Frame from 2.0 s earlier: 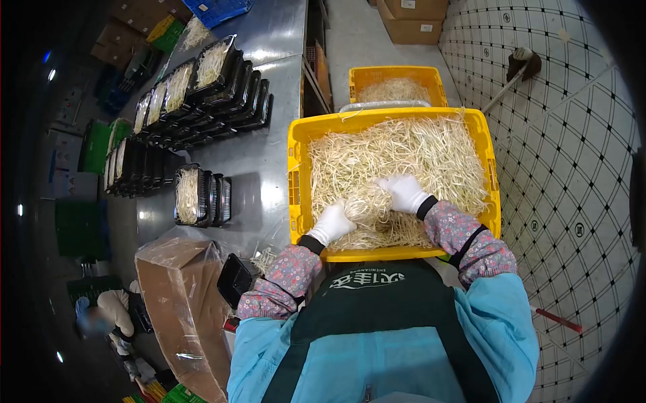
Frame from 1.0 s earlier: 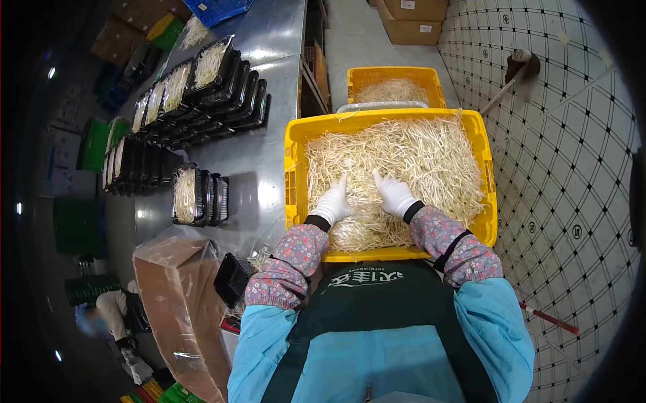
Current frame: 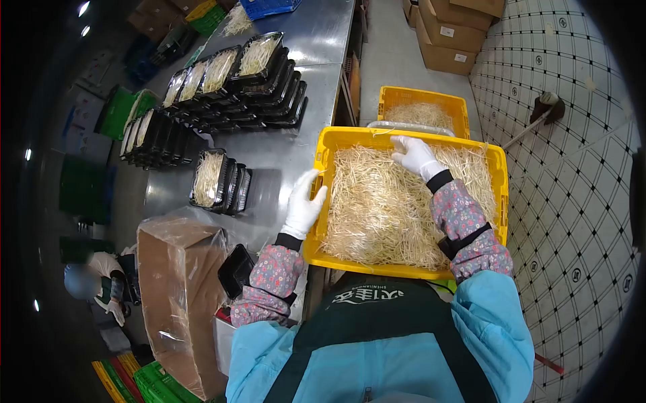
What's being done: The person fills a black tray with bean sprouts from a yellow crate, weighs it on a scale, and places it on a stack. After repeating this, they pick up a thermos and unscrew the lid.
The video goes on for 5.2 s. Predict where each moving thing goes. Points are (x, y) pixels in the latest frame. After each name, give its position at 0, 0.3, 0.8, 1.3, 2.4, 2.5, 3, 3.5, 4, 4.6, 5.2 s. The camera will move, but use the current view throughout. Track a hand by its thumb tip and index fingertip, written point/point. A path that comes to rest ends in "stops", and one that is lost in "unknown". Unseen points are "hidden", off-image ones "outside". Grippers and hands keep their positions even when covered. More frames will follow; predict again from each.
black plastic tray: (236, 270) (236, 270) (236, 270) (238, 269) (237, 257) (237, 260) (242, 323) (233, 349) (229, 350) (228, 349) (224, 356)
handful of bean sprouts: (389, 176) (374, 206) (369, 218) (374, 208) (368, 208) (356, 213) (232, 338) (227, 357) (226, 361) (225, 350) (220, 363)
left hand: (324, 189)/(315, 173) (359, 210)/(360, 191) (243, 233)/(247, 222) (211, 285)/(199, 288) (214, 279)/(206, 277) (219, 277)/(198, 277) (230, 343)/(216, 335) (227, 365)/(211, 360) (229, 362)/(216, 358) (226, 353)/(213, 348) (228, 367)/(208, 368)
right hand: (394, 159)/(392, 134) (365, 187)/(365, 171) (358, 254)/(357, 198) (365, 228)/(370, 181) (373, 228)/(358, 183) (361, 230)/(345, 188) (243, 337)/(217, 328) (236, 364)/(224, 357) (236, 364)/(214, 358) (226, 337)/(220, 332) (209, 360)/(205, 358)

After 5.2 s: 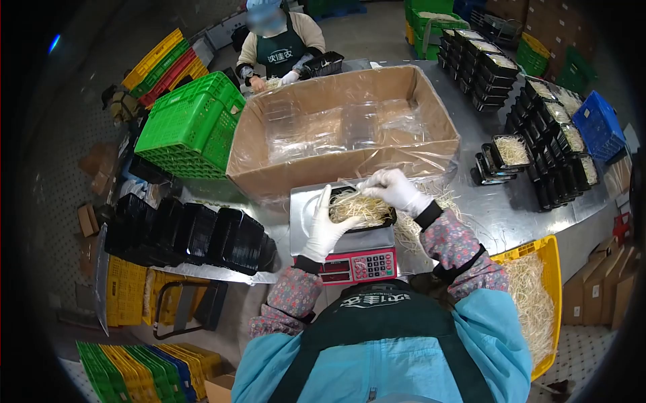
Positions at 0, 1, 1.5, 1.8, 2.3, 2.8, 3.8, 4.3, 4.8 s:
black plastic tray: (361, 209) (355, 213) (358, 211) (356, 212) (352, 215) (350, 217) (356, 215) (351, 215) (321, 232)
handful of bean sprouts: (360, 208) (365, 212) (366, 211) (356, 213) (351, 216) (350, 217) (356, 215) (351, 214) (329, 232)
left hand: (358, 221)/(329, 188) (363, 226)/(356, 198) (361, 222)/(353, 193) (325, 207)/(321, 191) (342, 219)/(340, 201) (311, 206)/(310, 188) (352, 231)/(334, 196) (357, 226)/(351, 202) (331, 245)/(320, 215)
right hand: (367, 196)/(363, 188) (398, 207)/(410, 176) (430, 207)/(432, 202) (422, 189)/(422, 180) (344, 231)/(344, 201) (400, 184)/(396, 158) (429, 195)/(434, 187) (345, 223)/(351, 199) (350, 207)/(341, 192)

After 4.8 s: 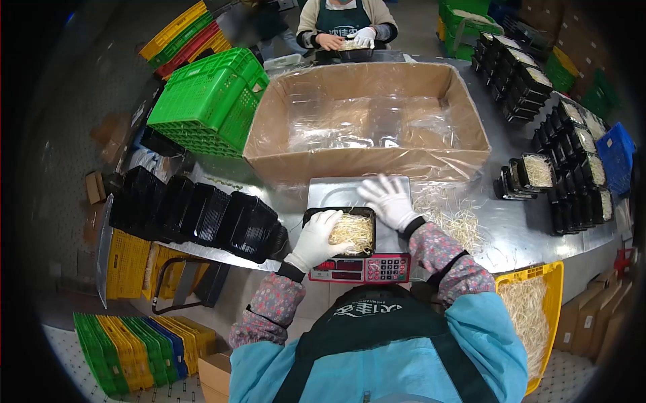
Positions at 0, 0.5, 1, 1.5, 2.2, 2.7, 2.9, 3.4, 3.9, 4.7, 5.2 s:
black plastic tray: (340, 232) (369, 211) (374, 206) (371, 210) (370, 210) (366, 217) (366, 217) (372, 213) (370, 212) (367, 208) (366, 206)
clear plastic lid: hidden hidden hidden (427, 128) (408, 121) (403, 166) (369, 178) (372, 206) (370, 209) stops
handful of bean sprouts: (349, 233) (379, 212) (376, 206) (381, 211) (379, 210) (367, 218) (367, 218) (372, 214) (370, 215) (367, 209) (364, 209)
left hand: (349, 246)/(341, 213) (381, 227)/(368, 190) (383, 212)/(384, 195) (386, 208)/(386, 193) (384, 207)/(382, 193) (326, 167)/(346, 158) (332, 171)/(336, 157) (344, 193)/(338, 183) (343, 200)/(340, 190) (337, 225)/(342, 233) (368, 226)/(380, 225)
right hand: (372, 206)/(364, 189) (384, 180)/(383, 175) (367, 225)/(378, 191) (416, 144)/(424, 128) (400, 127)/(400, 124) (429, 172)/(414, 156) (391, 213)/(375, 199) (396, 193)/(399, 183) (392, 188)/(394, 190) (403, 207)/(414, 208) (330, 188)/(343, 185)

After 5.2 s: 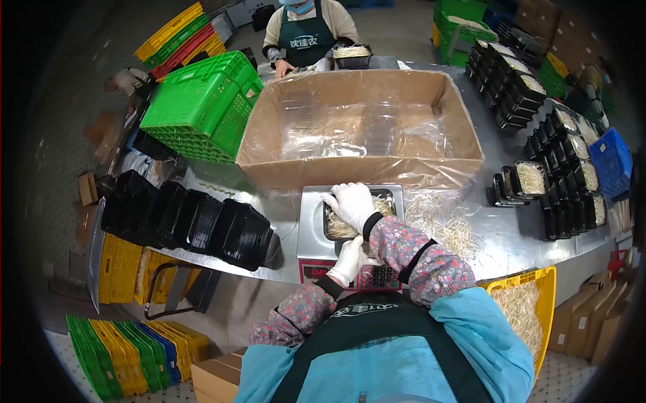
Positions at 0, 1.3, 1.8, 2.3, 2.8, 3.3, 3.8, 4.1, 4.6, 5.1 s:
black plastic tray: (359, 215) (537, 168) (534, 169) (531, 174) (535, 173) stops
black plastic tray: hidden hidden hidden (245, 236) (233, 237) (286, 220) (296, 216) (288, 221) (334, 190) (478, 238)
clear plastic lid: (359, 214) (536, 166) (535, 167) (534, 171) (538, 170) stops
handful of bean sprouts: (357, 218) (537, 167) (535, 168) (534, 173) (538, 172) stops
left hand: (361, 235)/(373, 234) (348, 231)/(356, 232) (259, 229)/(252, 220) (242, 244)/(240, 241) (229, 242)/(225, 248) (270, 242)/(273, 247) (279, 237)/(283, 238) (273, 240)/(275, 241) (317, 211)/(318, 210) (472, 246)/(474, 238)
right hand: (324, 197)/(337, 194) (546, 173)/(549, 182) (533, 159)/(540, 151) (534, 163)/(540, 154) (545, 170)/(555, 158) (505, 227)/(517, 220) (502, 229)/(510, 219) (493, 211)/(499, 200) (592, 216)/(591, 203) outside/(557, 398)

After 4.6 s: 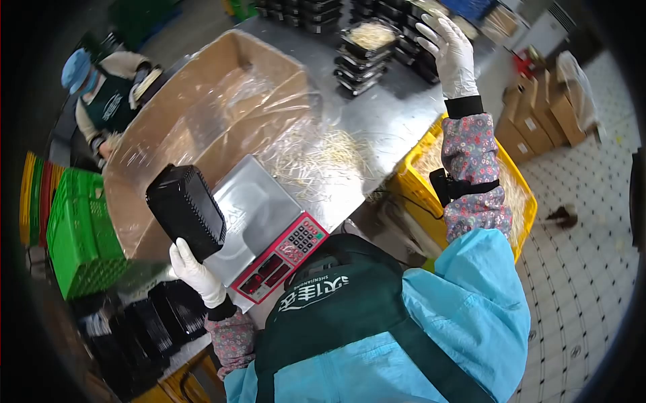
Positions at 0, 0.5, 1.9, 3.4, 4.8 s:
black plastic tray: (186, 212) (359, 137) (352, 127) stops
left hand: (183, 243)/(185, 240) (342, 146)/(339, 138) (446, 176)/(451, 157) (451, 181)/(458, 162) (442, 173)/(448, 160)
right hand: (444, 22)/(434, 14) (573, 207)/(571, 196) (474, 221)/(491, 202) (458, 189)/(470, 174) (467, 191)/(468, 173)

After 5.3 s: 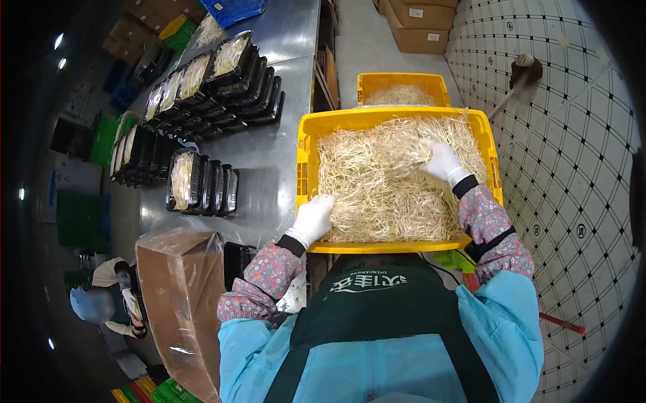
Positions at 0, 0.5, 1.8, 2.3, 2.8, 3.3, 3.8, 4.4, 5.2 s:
black plastic tray: (239, 263) (239, 263) (233, 274) (245, 262) (225, 289) (244, 354) (240, 367) (239, 368) (237, 374)
handful of bean sprouts: (406, 154) (378, 171) (366, 185) (356, 222) (327, 229) (232, 370) (234, 364) (237, 368) (237, 374)
left hand: (326, 215)/(333, 202) (345, 222)/(333, 193) (229, 287)/(218, 300) (241, 288)/(242, 291) (219, 289)/(193, 295) (241, 362)/(225, 356) (241, 373)/(223, 372) (241, 369)/(227, 366) outside/(226, 401)
right hand: (416, 164)/(415, 144) (379, 175)/(387, 136) (373, 193)/(364, 152) (373, 231)/(357, 203) (346, 240)/(321, 211) (243, 359)/(225, 354) (252, 374)/(234, 373) (243, 352)/(236, 345) (242, 288)/(244, 284)

